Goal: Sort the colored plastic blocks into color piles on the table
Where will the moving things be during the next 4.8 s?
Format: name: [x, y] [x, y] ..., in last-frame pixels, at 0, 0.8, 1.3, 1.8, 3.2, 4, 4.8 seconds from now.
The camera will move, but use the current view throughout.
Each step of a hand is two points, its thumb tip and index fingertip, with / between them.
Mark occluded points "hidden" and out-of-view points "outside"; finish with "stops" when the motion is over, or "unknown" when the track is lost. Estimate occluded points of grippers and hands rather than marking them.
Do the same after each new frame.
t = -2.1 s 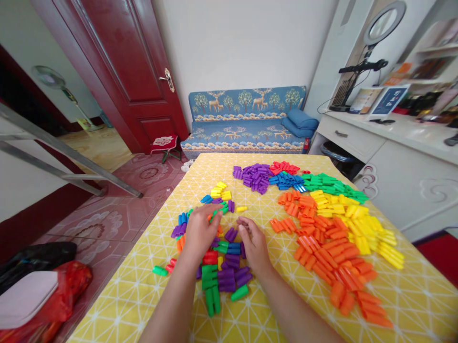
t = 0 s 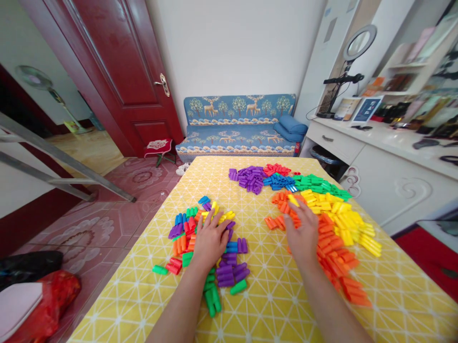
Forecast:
yellow block: hidden hidden hidden hidden hidden [222, 223] [257, 224]
right hand: [288, 216]/[288, 205] [290, 219]/[294, 207] [235, 224]/[226, 216] [243, 224]/[236, 216] [266, 230]/[262, 226] [235, 251]/[228, 242] [262, 227]/[262, 225]

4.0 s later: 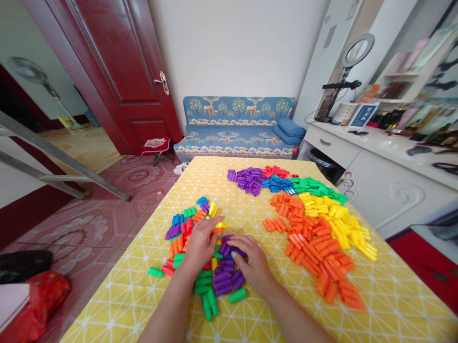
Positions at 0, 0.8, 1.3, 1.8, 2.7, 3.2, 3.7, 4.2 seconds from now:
yellow block: [220, 225] [256, 226] [352, 218] [340, 210] hidden hidden hidden hidden
yellow block: hidden hidden hidden hidden [241, 252] [249, 248] [365, 253] hidden
left hand: [219, 232]/[225, 217] [223, 231]/[229, 226] [225, 232]/[229, 230] [218, 226]/[221, 224] [241, 242]/[241, 228] [235, 241]/[241, 235] [221, 230]/[222, 228] [219, 227]/[219, 214]
right hand: [234, 253]/[226, 244] [261, 230]/[261, 227] [357, 220]/[359, 219] [337, 221]/[335, 215] [238, 264]/[240, 239] [252, 255]/[250, 240] [358, 252]/[370, 255] [334, 248]/[333, 241]

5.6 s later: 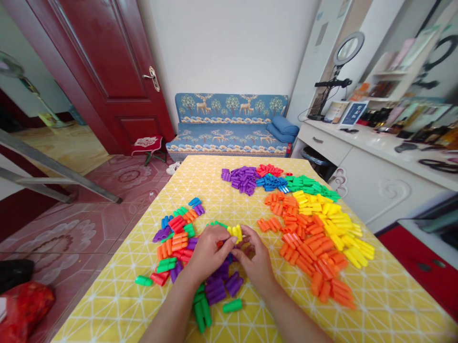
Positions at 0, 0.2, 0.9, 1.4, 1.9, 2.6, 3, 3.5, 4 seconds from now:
yellow block: [235, 232] [236, 238] [324, 206] hidden hidden hidden hidden hidden hidden
green block: [219, 225] [219, 225] [219, 225] [219, 225] [219, 232] [226, 239] [235, 241] [303, 181] [315, 185]
green block: hidden hidden hidden hidden [211, 233] [216, 237] [222, 241] [214, 233] [212, 229]
left hand: [236, 237]/[230, 251] [239, 244]/[231, 258] [218, 232]/[219, 236] [212, 236]/[219, 221] [216, 234]/[221, 225] [219, 243]/[224, 235] [232, 242]/[236, 231] [216, 237]/[222, 229] [215, 232]/[219, 225]
right hand: [235, 248]/[241, 227] [234, 250]/[236, 229] [316, 211]/[330, 206] [318, 215]/[323, 208] [230, 254]/[226, 236] [233, 247]/[234, 231] [234, 245]/[232, 239] [307, 186]/[311, 182] [320, 186]/[320, 183]

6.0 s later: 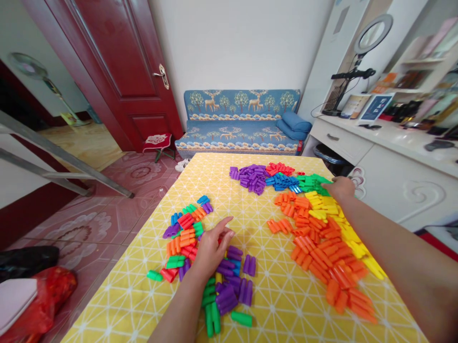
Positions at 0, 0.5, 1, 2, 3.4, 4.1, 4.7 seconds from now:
orange block: hidden [218, 249] [218, 249] [222, 248] [282, 230] hidden hidden
red block: hidden hidden [234, 221] [234, 221] [234, 221] [233, 227] [285, 168]
left hand: [232, 233]/[233, 218] [223, 229]/[226, 222] unknown
right hand: [320, 182]/[326, 182] [260, 226]/[259, 214] [215, 315]/[218, 252] [230, 265]/[230, 245] [280, 230]/[276, 221] [236, 228]/[230, 225] [283, 172]/[284, 169]

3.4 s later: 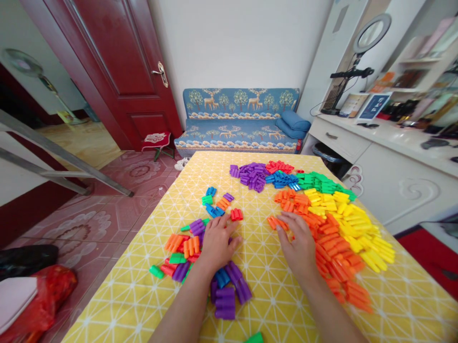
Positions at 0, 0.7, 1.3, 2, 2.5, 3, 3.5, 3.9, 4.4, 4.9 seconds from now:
red block: [237, 214] [235, 223] [285, 166] hidden hidden hidden hidden hidden hidden hidden
orange block: [223, 204] [223, 204] [223, 204] [223, 204] [231, 224] [297, 208] [306, 210] hidden hidden hidden
small purple block: [228, 197] [228, 197] [228, 197] [228, 197] [228, 197] [228, 197] [228, 197] [244, 246] [233, 239] [233, 239]
wide purple block: [198, 227] [198, 227] [198, 227] [198, 227] [198, 227] [198, 227] [198, 227] [198, 227] [194, 227] [232, 236]
left hand: [239, 238]/[240, 224] [233, 232]/[237, 229] [233, 230]/[237, 229] [229, 226]/[235, 225] [223, 230]/[230, 215] [228, 231]/[235, 228] [230, 229]/[236, 228] [227, 226]/[233, 225] [196, 229]/[197, 216] [233, 227]/[236, 238]
right hand: [281, 226]/[277, 217] [238, 225]/[231, 222] [283, 170]/[285, 167] [236, 202]/[225, 193] [232, 229]/[229, 220] [287, 205]/[288, 203] [304, 206]/[304, 205] [243, 253]/[236, 239] [238, 247]/[229, 236] [234, 243]/[231, 228]

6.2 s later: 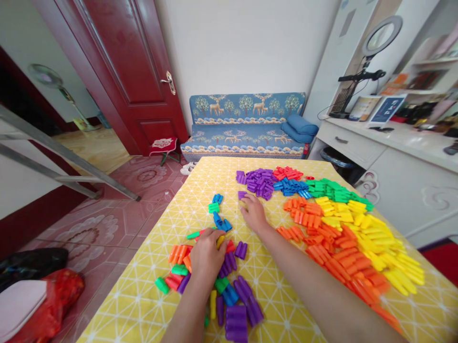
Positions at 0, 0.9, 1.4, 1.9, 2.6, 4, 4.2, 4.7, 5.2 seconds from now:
thin yellow block: [220, 240] [224, 242] [232, 240] [252, 242] hidden hidden hidden hidden hidden
red block: [230, 246] [230, 246] [230, 246] [230, 246] [231, 250] [258, 238] [269, 218] [304, 178] [294, 173]
left hand: [226, 240]/[226, 234] [225, 244]/[230, 234] [231, 244]/[239, 237] [242, 245]/[243, 241] [235, 242]/[240, 240] stops
right hand: [242, 207]/[240, 200] [236, 226]/[235, 211] [244, 250]/[240, 238] [253, 246]/[248, 244] [368, 222]/[357, 219] [261, 240]/[261, 233] [273, 219]/[272, 214] [307, 173]/[306, 175] [299, 165]/[299, 167]

